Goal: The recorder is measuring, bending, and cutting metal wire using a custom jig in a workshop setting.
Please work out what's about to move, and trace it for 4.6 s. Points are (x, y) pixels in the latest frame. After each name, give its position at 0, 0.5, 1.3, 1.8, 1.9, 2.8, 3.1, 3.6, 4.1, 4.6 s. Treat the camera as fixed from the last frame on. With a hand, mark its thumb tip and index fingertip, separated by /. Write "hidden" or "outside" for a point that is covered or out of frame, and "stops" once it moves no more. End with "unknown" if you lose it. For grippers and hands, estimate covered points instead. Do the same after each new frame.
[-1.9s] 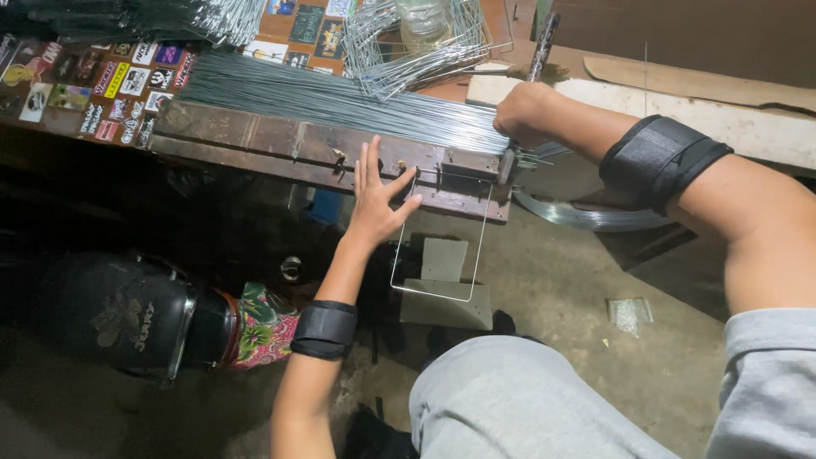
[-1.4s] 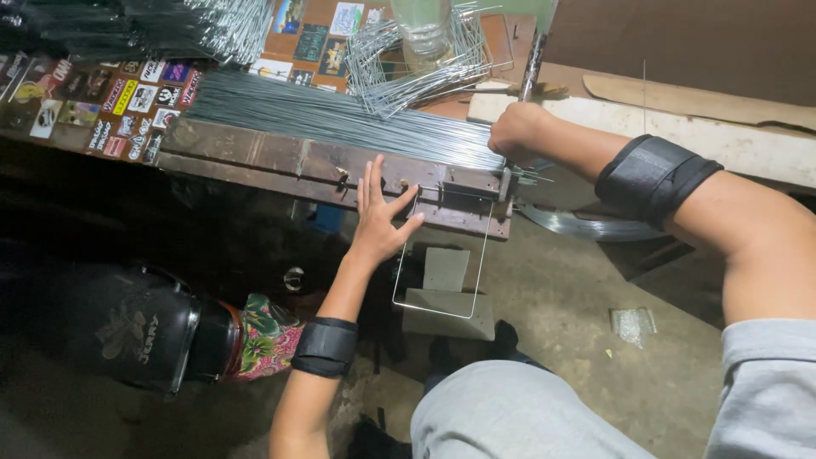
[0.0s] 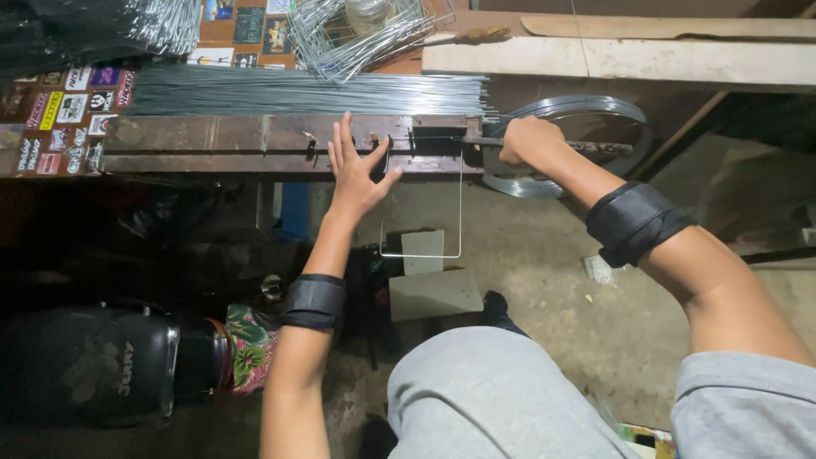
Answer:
metal wire-bending lever: (548, 144) (539, 162) (494, 199) (479, 191) (483, 176) (493, 77) (469, 49) outside (477, 0) (473, 20)
rectangular bent wire frame: (423, 198) (422, 197) (420, 198) (425, 187) (428, 174) (431, 138) (423, 112) (407, 74) (402, 62) (402, 84)
left hand: (400, 174)/(388, 145) (400, 173)/(388, 145) (391, 166)/(385, 143) (391, 157)/(384, 149) (386, 146)/(378, 140) (337, 101)/(351, 103) (346, 84)/(357, 88) (318, 48)/(329, 49) (315, 45)/(327, 46) (336, 76)/(349, 72)
right hand: (515, 154)/(523, 148) (508, 161)/(515, 157) (462, 182)/(465, 192) (453, 185)/(449, 185) (456, 168)/(452, 168) (455, 76)/(455, 81) (432, 56)/(434, 63) outside/(434, 3) (442, 12)/(437, 17) (444, 36)/(439, 33)

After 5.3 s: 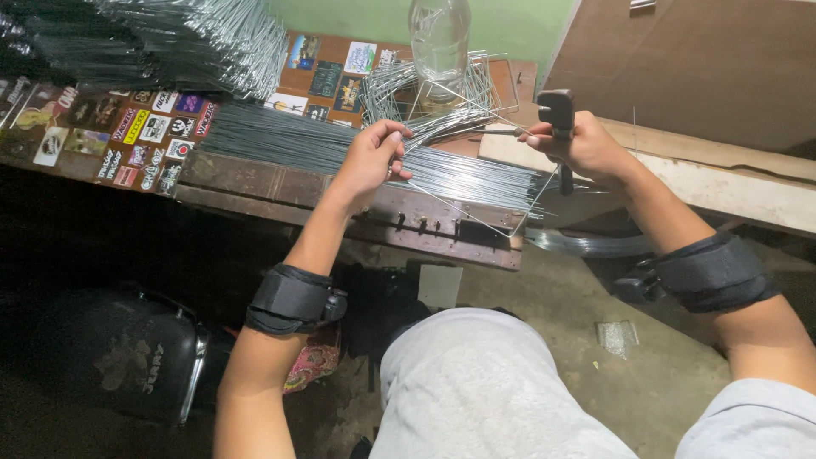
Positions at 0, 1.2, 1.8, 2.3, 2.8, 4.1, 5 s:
metal wire-bending lever: (561, 138) (615, 118) (556, 189) (501, 202) (507, 197) (606, 229) (620, 288)
rectangular bent wire frame: (472, 158) (457, 36) (449, 105) hidden hidden hidden hidden
left hand: (400, 135)/(410, 136) (380, 60)/(389, 49) (392, 111)/(385, 103) (383, 182)/(377, 170) (385, 183)/(376, 175) (387, 180)/(397, 172) (411, 229)/(420, 226)
right hand: (530, 141)/(523, 140) (615, 82)/(592, 88) (544, 188)/(529, 184) (491, 205)/(478, 194) (495, 201)/(492, 194) (583, 232)/(570, 215) (595, 286)/(582, 270)

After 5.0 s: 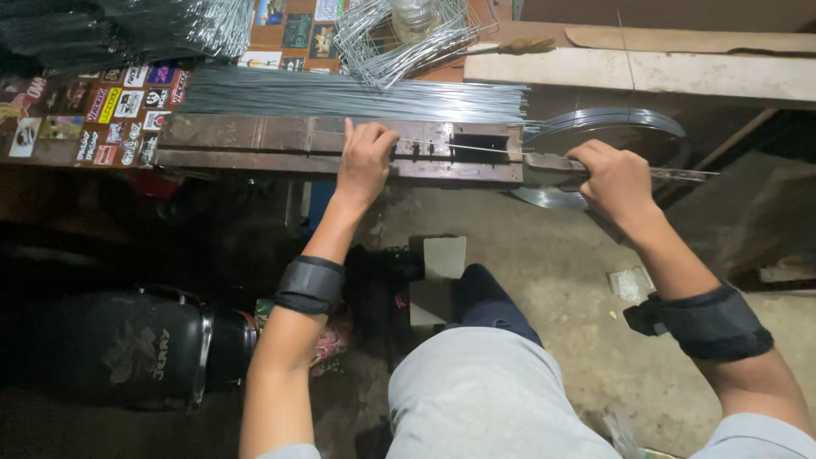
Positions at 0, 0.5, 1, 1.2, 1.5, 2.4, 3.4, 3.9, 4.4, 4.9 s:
metal wire-bending lever: (615, 168) (621, 147) (631, 150) (627, 153) (626, 155) (601, 157) (604, 111) (580, 93) (537, 75) (509, 75)
thin steel wire rod: (510, 152) (544, 142) (533, 149) (530, 152) (527, 152) (500, 155) (494, 162) (497, 161) (492, 162) (488, 162)
left hand: (388, 145)/(395, 139) (377, 146)/(387, 138) (385, 158)/(379, 139) (410, 174)/(398, 142) (412, 177)/(397, 144) (412, 185)/(396, 147) stops
right hand: (588, 174)/(572, 159) (591, 156)/(573, 137) (599, 162)/(583, 143) (596, 168)/(582, 149) (598, 165)/(582, 148) (575, 163)/(556, 151) (573, 132)/(573, 135) (552, 113)/(551, 119) (530, 109)/(536, 111) (507, 107)/(513, 109)

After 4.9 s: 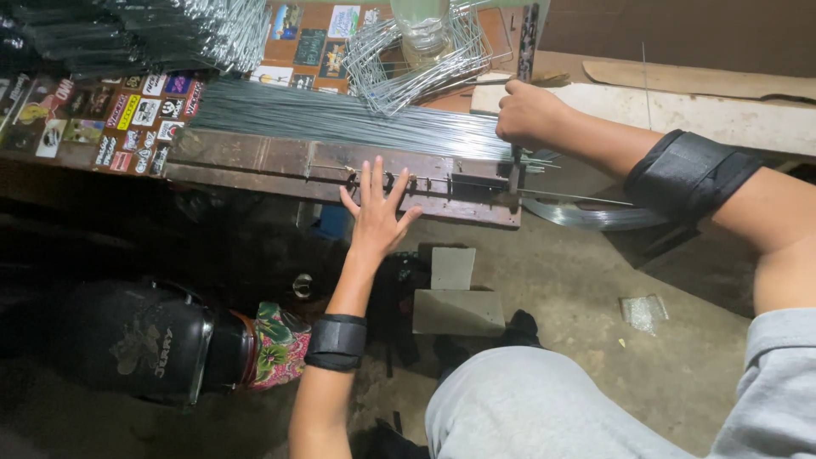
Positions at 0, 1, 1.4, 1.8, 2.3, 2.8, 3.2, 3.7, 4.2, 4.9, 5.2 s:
metal wire-bending lever: (523, 102) (528, 102) (526, 101) (523, 101) (523, 103) (566, 125) (597, 160) (607, 200) (602, 205) (539, 244) (541, 237)
thin steel wire rod: (497, 187) (496, 186) (495, 185) (497, 185) (497, 185) (505, 187) (514, 189) (515, 200) (514, 198) (512, 207) (515, 205)
left hand: (421, 209)/(406, 172) (420, 208)/(404, 170) (420, 207)/(404, 170) (420, 208)/(405, 171) (420, 206)/(406, 170) (420, 208)/(408, 170) (424, 203)/(411, 167) (432, 198)/(418, 162) (432, 195)/(420, 160) (429, 194)/(413, 159) (422, 181)/(410, 145)
right hand: (519, 134)/(525, 136) (528, 138)/(531, 135) (525, 137)/(529, 136) (526, 136)/(526, 136) (530, 139)/(529, 136) (546, 143)/(554, 142) (574, 185)/(578, 176) (564, 201)/(580, 197) (566, 206)/(578, 203) (509, 234)/(505, 231) (513, 226)/(509, 224)

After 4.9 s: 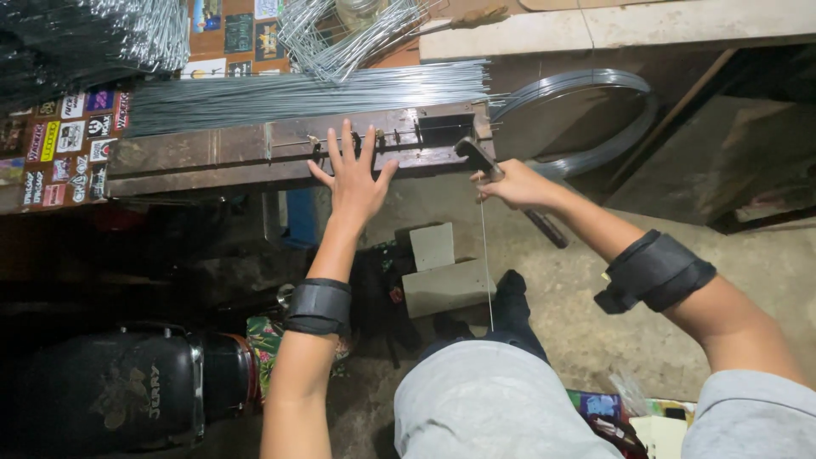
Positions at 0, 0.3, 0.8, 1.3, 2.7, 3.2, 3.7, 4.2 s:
metal wire-bending lever: (513, 191) (513, 182) (540, 108) (547, 129) (553, 119) (560, 112) (573, 68) (544, 57)
thin steel wire rod: (479, 159) (482, 155) (412, 72) (383, 150) (387, 150) (398, 151) (399, 156) (401, 159)
left hand: (395, 162)/(372, 130) (385, 149)/(365, 113) (324, 136)/(331, 111) (386, 221)/(374, 179) (403, 172)/(384, 141) (409, 180)/(392, 149) (412, 186)/(395, 153) (412, 189)/(397, 154)
right hand: (482, 188)/(477, 186) (484, 176)/(480, 176) (515, 117)/(514, 112) (527, 129)/(520, 120) (530, 129)/(523, 120) (536, 120)/(525, 110) (550, 106)/(550, 94) (523, 94)/(524, 98)

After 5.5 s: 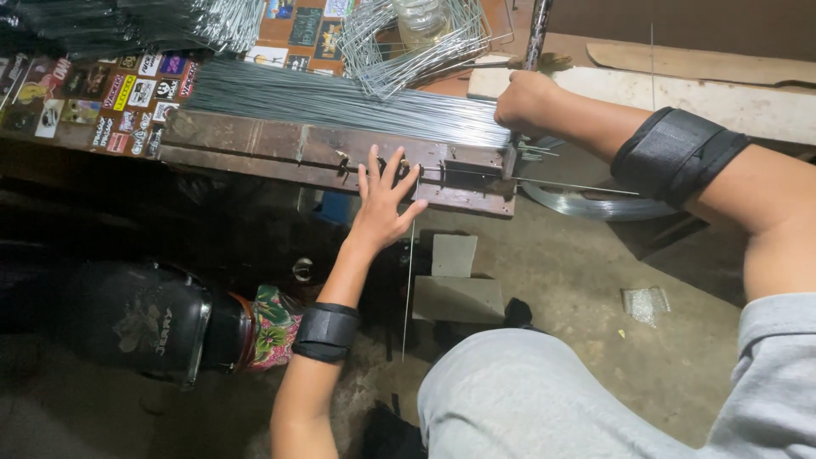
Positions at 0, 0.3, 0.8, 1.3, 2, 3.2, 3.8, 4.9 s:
metal wire-bending lever: (527, 83) (526, 84) (533, 89) (561, 104) (581, 161) (596, 190) (525, 250) (531, 203)
thin steel wire rod: (421, 173) (419, 170) (419, 169) (417, 171) (439, 181) (452, 203) (457, 207) (463, 185)
left hand: (425, 205)/(418, 171) (424, 203)/(417, 168) (424, 202)/(416, 168) (422, 202)/(416, 168) (422, 194)/(416, 162) (426, 190)/(421, 161) (428, 189)/(420, 157) (429, 158)/(440, 129)
right hand: (526, 123)/(528, 123) (530, 126)/(526, 125) (535, 128)/(529, 126) (542, 140)/(540, 132) (555, 181)/(568, 174) (553, 195)/(570, 192) (495, 234)/(489, 236) (498, 200)/(490, 193)

